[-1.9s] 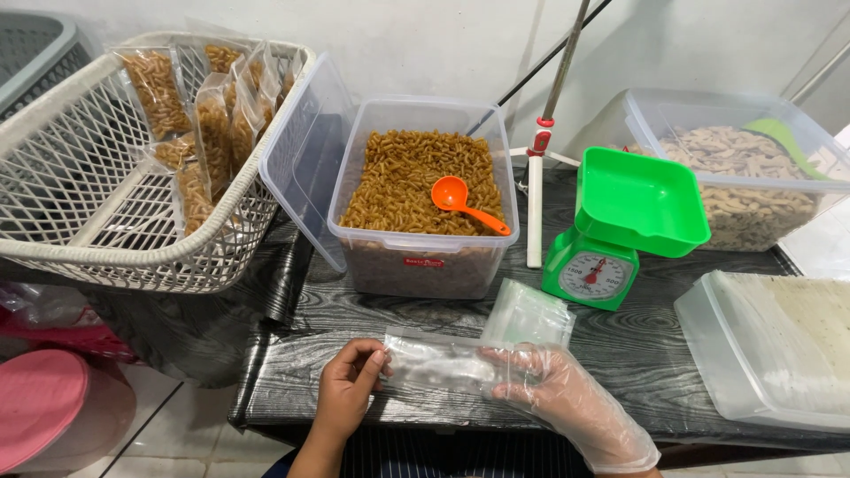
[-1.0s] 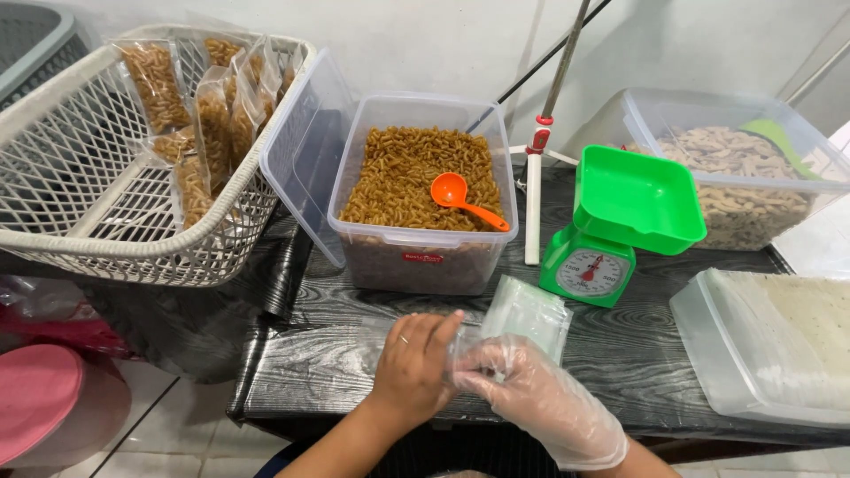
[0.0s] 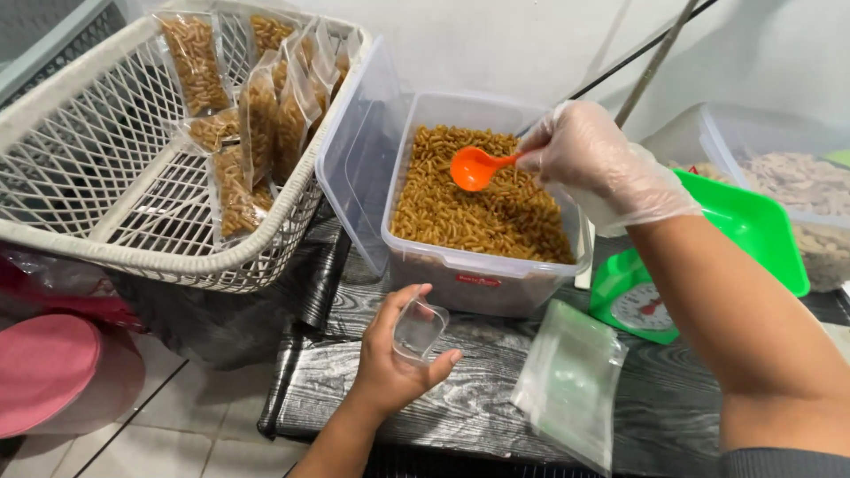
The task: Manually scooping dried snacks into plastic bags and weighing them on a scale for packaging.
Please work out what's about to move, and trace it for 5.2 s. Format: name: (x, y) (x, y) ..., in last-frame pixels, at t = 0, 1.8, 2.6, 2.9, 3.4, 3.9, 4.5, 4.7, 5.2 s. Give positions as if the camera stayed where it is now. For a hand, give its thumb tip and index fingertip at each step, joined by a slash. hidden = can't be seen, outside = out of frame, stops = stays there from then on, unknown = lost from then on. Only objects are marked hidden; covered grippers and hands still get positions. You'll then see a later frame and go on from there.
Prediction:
clear plastic snack bag: (418, 331) (477, 176) (438, 176) (435, 177) (444, 183) (467, 178) (463, 185) stops
orange plastic scoop: (481, 166) (573, 26) (487, 129) (497, 171) (519, 169) (554, 72) (527, 86) (566, 59) (510, 175)
left hand: (457, 352)/(426, 289) (565, 117)/(507, 96) (491, 126)/(451, 92) (483, 139)/(442, 105) (491, 150)/(455, 110) (520, 163)/(488, 121) (513, 168)/(476, 126) (516, 163)/(474, 125) (519, 161)/(435, 96)
right hand: (519, 167)/(516, 162) outside (491, 140)/(485, 141) (487, 151)/(486, 163) (577, 81)/(558, 101) outside (538, 121)/(540, 115) (596, 58)/(586, 70) (510, 158)/(500, 154)

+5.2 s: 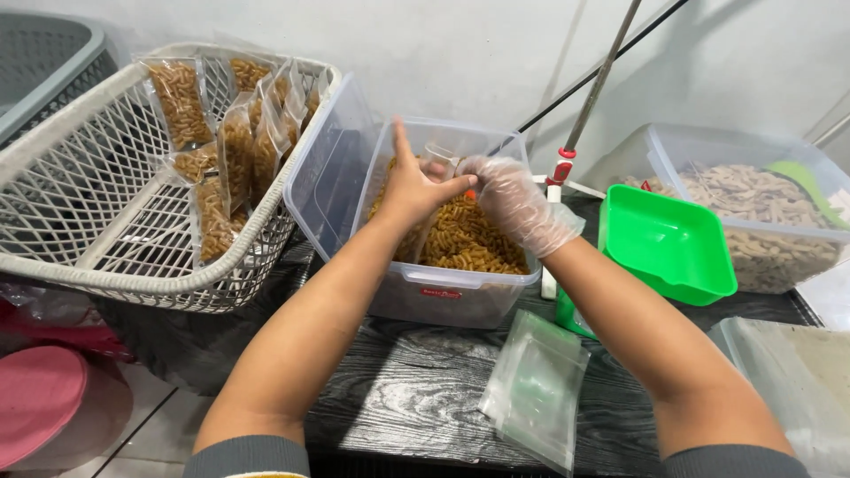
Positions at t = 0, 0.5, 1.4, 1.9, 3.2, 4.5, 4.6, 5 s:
orange plastic scoop: (470, 194) (484, 213) (474, 107) (477, 112) (499, 174) (497, 141) (490, 163) (468, 210)
left hand: (472, 181)/(396, 125) (472, 186)/(440, 158) (472, 181)/(442, 156) (473, 182)/(438, 151) (473, 183)/(442, 165) (476, 186)/(415, 137) (476, 186)/(417, 137) (476, 189)/(444, 170)
right hand: (468, 178)/(459, 175) (501, 152)/(494, 158) (541, 19)/(530, 29) (529, 94)/(524, 85) (557, 91)/(543, 109) (507, 113)/(505, 129) (499, 132)/(495, 143) (471, 176)/(462, 177)

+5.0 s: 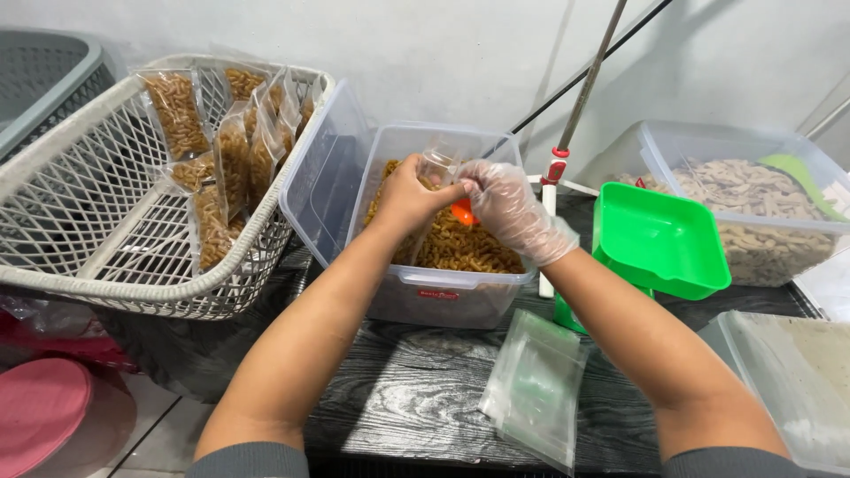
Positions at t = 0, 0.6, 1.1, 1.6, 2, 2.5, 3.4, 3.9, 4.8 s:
clear plastic snack bag: (425, 208) (426, 203) (434, 204) (436, 200) (434, 199) (425, 204) (430, 203) (426, 204) (456, 344)
orange plastic scoop: (464, 211) (476, 216) (492, 132) (487, 117) (467, 124) (470, 218) (467, 118) (494, 196) (476, 226)
left hand: (470, 191)/(438, 172) (468, 191)/(436, 172) (477, 195)/(448, 174) (478, 196)/(448, 174) (478, 195)/(445, 171) (470, 189)/(438, 165) (475, 192)/(442, 167) (472, 186)/(438, 161) (482, 384)/(468, 320)
right hand: (466, 178)/(457, 179) (520, 140)/(511, 146) (581, 47)/(561, 55) (556, 40)/(542, 40) (483, 126)/(485, 136) (475, 186)/(466, 188) (514, 98)/(494, 95) (511, 162)/(501, 171) (564, 253)/(573, 234)

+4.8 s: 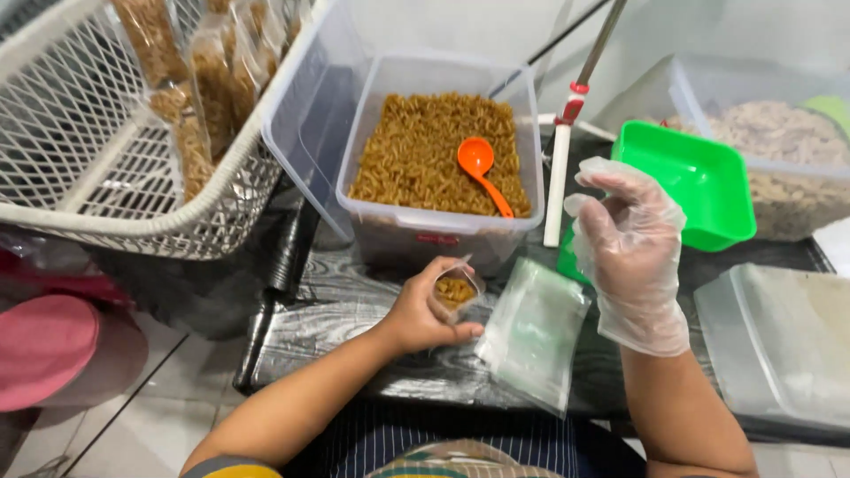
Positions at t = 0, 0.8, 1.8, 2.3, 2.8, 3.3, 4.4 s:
clear plastic snack bag: (454, 292) (468, 287) (775, 183) (717, 174) (701, 198) (699, 197) (764, 121)
left hand: (479, 333)/(468, 269) (484, 332)/(458, 274) (446, 305)/(454, 271) (447, 300)/(455, 273) (449, 300)/(456, 277) (451, 298)/(456, 276) (458, 297)/(462, 276)
right hand: (577, 198)/(589, 177) (456, 350)/(471, 286) outside (830, 145)/(810, 179) (844, 193)/outside (817, 196)/(809, 206) outside

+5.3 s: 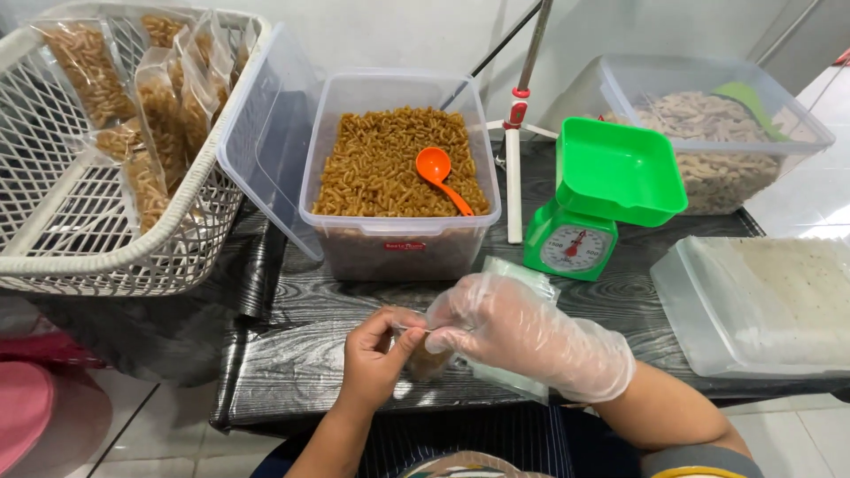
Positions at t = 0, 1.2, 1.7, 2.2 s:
left hand: (421, 330)/(422, 326) (405, 330)/(408, 331) stops
right hand: (428, 340)/(435, 327) (415, 333)/(418, 325) (414, 333)/(414, 324) (447, 339)/(458, 329)

